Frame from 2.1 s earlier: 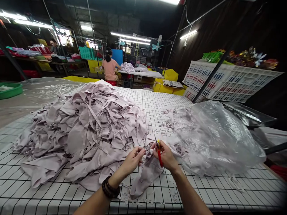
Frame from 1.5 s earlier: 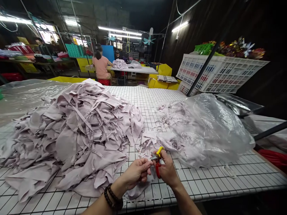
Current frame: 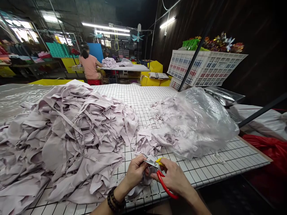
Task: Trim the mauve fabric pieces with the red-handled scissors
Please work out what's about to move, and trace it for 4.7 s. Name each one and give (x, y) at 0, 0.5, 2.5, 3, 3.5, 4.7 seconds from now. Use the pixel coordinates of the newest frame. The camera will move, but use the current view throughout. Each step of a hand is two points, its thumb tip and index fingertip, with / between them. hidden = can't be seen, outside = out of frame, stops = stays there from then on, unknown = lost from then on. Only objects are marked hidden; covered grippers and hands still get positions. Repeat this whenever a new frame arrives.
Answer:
red and yellow handled scissors: (159, 169) (160, 171) hidden hidden (154, 155) (152, 169)
mauve fabric piece: (143, 182) (142, 182) (141, 153) (132, 169) (139, 167) (143, 182)
left hand: (150, 161)/(150, 168) (150, 162)/(150, 168) (115, 145)/(117, 147) (134, 169)/(133, 168) (136, 172)/(145, 174) (141, 163)/(142, 170)

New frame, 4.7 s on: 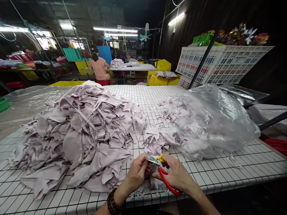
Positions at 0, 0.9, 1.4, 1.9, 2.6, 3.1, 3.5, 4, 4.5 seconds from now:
red and yellow handled scissors: (161, 165) (163, 169) (175, 149) (166, 139) (173, 153) (178, 156) (166, 150) (170, 161) (157, 155)
mauve fabric piece: (152, 177) (153, 179) (153, 165) (86, 85) (77, 88) stops
mauve fabric piece: hidden hidden (155, 142) (155, 142) (158, 155) (150, 157) (149, 159) (148, 175) (155, 174)
left hand: (149, 159)/(151, 166) (149, 160)/(152, 167) (146, 161)/(147, 160) (95, 85)/(79, 80) (153, 160)/(150, 159) (131, 153)/(132, 150) (143, 145)/(144, 142) (127, 176)/(131, 174) (146, 165)/(152, 172)
right hand: (155, 175)/(163, 168) (158, 172)/(169, 175) (169, 149)/(171, 149) (163, 140)/(164, 138) (170, 153)/(169, 148) (170, 156)/(173, 155) (163, 152)/(163, 149) (166, 164)/(165, 160) (156, 158)/(154, 155)

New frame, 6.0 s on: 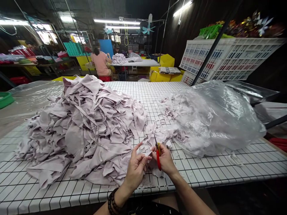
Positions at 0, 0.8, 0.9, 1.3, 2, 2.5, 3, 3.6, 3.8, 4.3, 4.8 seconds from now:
red and yellow handled scissors: (158, 153) (161, 163) (161, 163) (162, 166) (165, 158) (169, 160) (170, 149) (161, 159) (163, 160) (162, 164) (156, 165)
mauve fabric piece: (151, 164) (150, 169) (150, 169) (151, 169) (150, 165) (146, 163) (147, 160) (143, 162) (147, 162) stops
left hand: (147, 157)/(151, 159) (151, 158)/(153, 164) (151, 159)/(152, 165) (151, 159)/(153, 165) (147, 168)/(150, 175) (147, 143)/(142, 145) (132, 139)/(135, 143) (130, 164)/(131, 159) (141, 168)/(141, 169) (148, 173)/(143, 177) (147, 159)/(145, 164)
right hand: (151, 152)/(153, 150) (158, 168)/(164, 165) (158, 169)/(164, 165) (159, 169)/(165, 168) (157, 166)/(163, 164) (161, 167)/(167, 166) (166, 151)/(169, 150) (160, 161)/(161, 159) (164, 161)/(164, 157) (159, 166)/(159, 163) (148, 167)/(151, 163)

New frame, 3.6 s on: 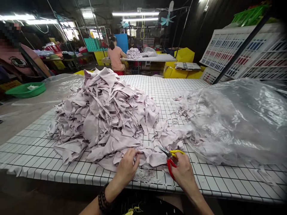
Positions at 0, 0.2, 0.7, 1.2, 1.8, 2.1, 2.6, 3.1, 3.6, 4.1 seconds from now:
red and yellow handled scissors: (171, 158) (174, 159) (172, 164) (166, 164) (168, 159) (167, 161) (172, 166) (168, 165) (168, 168) (182, 165)
mauve fabric piece: (152, 158) (156, 159) (157, 159) (159, 158) (155, 158) (159, 158) (162, 161) (161, 160) (161, 161) (165, 156)
left hand: (139, 157)/(140, 153) (149, 163)/(149, 164) (156, 170)/(151, 172) (157, 155)/(154, 160) (159, 164)/(160, 168) (157, 158)/(157, 163) (157, 154)/(157, 158) (158, 158)/(157, 161) (158, 158)/(158, 163) (162, 165)/(160, 156)
right hand: (170, 160)/(171, 158) (174, 161)/(175, 157) (168, 165)/(169, 162) (157, 164)/(161, 160) (161, 158)/(163, 155) (159, 157)/(161, 156) (167, 171)/(174, 168) (163, 171)/(171, 168) (164, 170)/(171, 172) (175, 166)/(182, 172)

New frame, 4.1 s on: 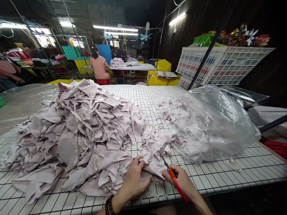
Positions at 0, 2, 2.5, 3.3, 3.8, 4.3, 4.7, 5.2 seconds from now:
red and yellow handled scissors: (170, 171) hidden hidden (149, 152) (162, 163) (158, 165) (158, 167) (159, 171)
mauve fabric piece: (153, 165) (84, 88) stops
mauve fabric piece: (155, 143) (151, 155) (148, 155) (144, 156) (146, 161) (148, 162) stops
left hand: (151, 176)/(149, 166) (143, 153)/(138, 157) unknown

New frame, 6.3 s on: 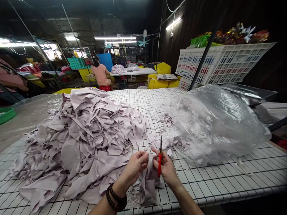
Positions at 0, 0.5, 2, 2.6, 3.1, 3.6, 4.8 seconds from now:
red and yellow handled scissors: (160, 158) (168, 155) (164, 165) (159, 171) (160, 172) (162, 169) (160, 149)
mauve fabric piece: (149, 179) (153, 180) (150, 186) (148, 191) (148, 192) (149, 191) (85, 98)
left hand: (148, 152)/(148, 156) (143, 157)/(142, 150) (142, 157)/(146, 163) (146, 162)/(147, 170) (146, 163)/(148, 171) (149, 169)/(150, 169) (133, 136)/(134, 133)
right hand: (153, 159)/(156, 157) (160, 157)/(163, 155) (154, 165)/(161, 166) (155, 177)/(164, 174) (156, 177)/(165, 176) (157, 175)/(167, 177) (156, 147)/(158, 146)

